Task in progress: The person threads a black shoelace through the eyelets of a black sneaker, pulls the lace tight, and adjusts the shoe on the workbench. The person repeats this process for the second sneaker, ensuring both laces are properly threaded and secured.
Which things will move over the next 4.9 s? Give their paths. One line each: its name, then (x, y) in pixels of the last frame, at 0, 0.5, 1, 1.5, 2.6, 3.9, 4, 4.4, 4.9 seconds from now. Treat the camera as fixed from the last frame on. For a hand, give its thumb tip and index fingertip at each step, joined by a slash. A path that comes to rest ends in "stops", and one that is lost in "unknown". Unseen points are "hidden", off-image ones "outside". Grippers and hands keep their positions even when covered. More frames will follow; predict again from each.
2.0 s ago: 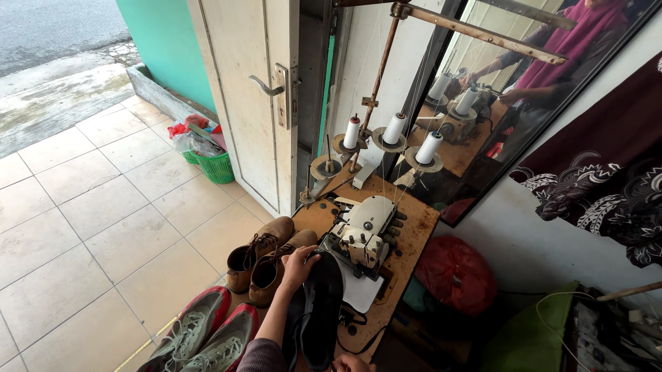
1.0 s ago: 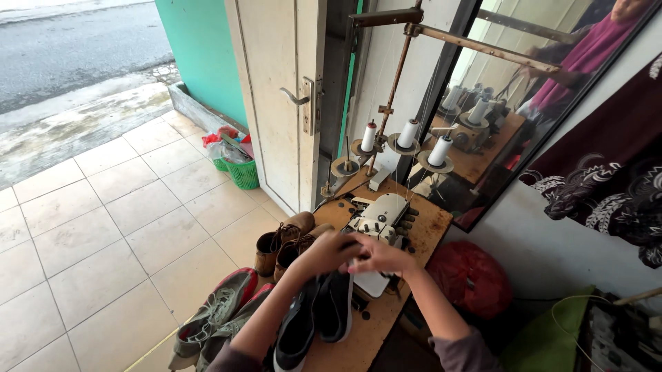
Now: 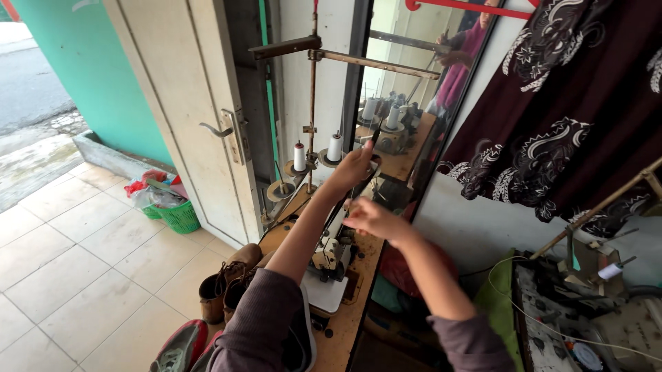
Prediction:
black sneaker: (299, 331) (299, 331) (299, 331) (299, 331) (286, 312) (282, 311) (281, 310) (282, 305) (284, 305)
black shoelace: (358, 186) (368, 201) (383, 199) (309, 311) (285, 301) (284, 298) (285, 297) (281, 294) (280, 294)
left hand: (372, 140)/(376, 165) (375, 175)/(374, 181) (364, 208)/(366, 213) (249, 278)/(252, 284) (289, 289)/(285, 291) (285, 285)/(283, 294) (285, 286)/(284, 294) (269, 276)/(273, 280) (274, 277)/(274, 279)
right hand: (348, 220)/(350, 211) (406, 153)/(396, 166) (442, 146)/(424, 158) (317, 283)/(321, 295) (286, 309)/(296, 304) (285, 306)/(296, 300) (284, 301)/(295, 296) (288, 301)/(298, 295) (292, 297)/(298, 295)

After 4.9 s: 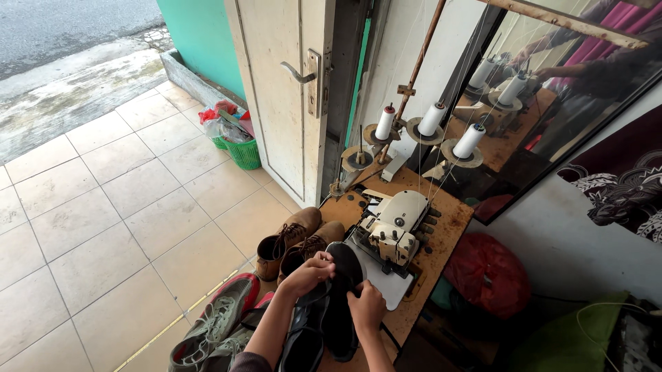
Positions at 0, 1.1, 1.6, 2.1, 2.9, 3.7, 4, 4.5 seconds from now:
black sneaker: (340, 299) (344, 300) (346, 301) (348, 303) (343, 316) (335, 318) (339, 326) (340, 331)
black shoelace: (338, 285) (345, 302) (363, 321) (382, 340) (405, 353) (376, 333) (432, 332) (442, 340)
left hand: (335, 266)/(334, 267) (339, 258)/(335, 249) (338, 253)/(334, 240) (332, 254)/(327, 243) (357, 326)/(359, 310) (369, 321)/(373, 314) (376, 315)/(389, 305) (381, 306)/(369, 307)
right hand: (350, 292)/(358, 292) (352, 302)/(355, 302) (373, 319)/(387, 332) (390, 338)/(398, 348) outside (382, 340)/(381, 334) (494, 344)/(492, 354) (538, 354)/(539, 365)

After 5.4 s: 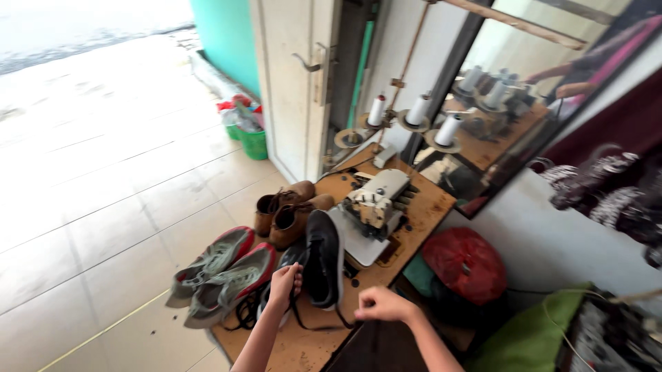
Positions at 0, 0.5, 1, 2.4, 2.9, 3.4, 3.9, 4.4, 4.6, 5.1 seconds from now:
black sneaker: (324, 258) (323, 276) (325, 265) (320, 253) (319, 254) (321, 249) (319, 252) (326, 253) (328, 252) (322, 247)
black shoelace: (316, 327) (305, 327) (269, 275) (320, 234) (314, 236) (333, 222) (343, 237) (345, 233) (344, 231) (339, 282)
left hand: (298, 264)/(302, 269) (254, 261)/(256, 273) (203, 258)/(193, 267) (313, 243)/(306, 239) (314, 242)/(306, 241) (313, 239)/(304, 235) (322, 235)/(307, 210) (328, 234)/(314, 214) (328, 232)/(312, 214) (321, 228)/(306, 212)
right hand: (357, 315)/(368, 312) (312, 254)/(315, 252) (313, 244)/(320, 244) (329, 219)/(335, 225) (309, 224)/(316, 228) (353, 205)/(361, 204) (320, 246)/(328, 248) (329, 246)/(336, 254) (331, 258)/(339, 265) (347, 307)/(358, 309)

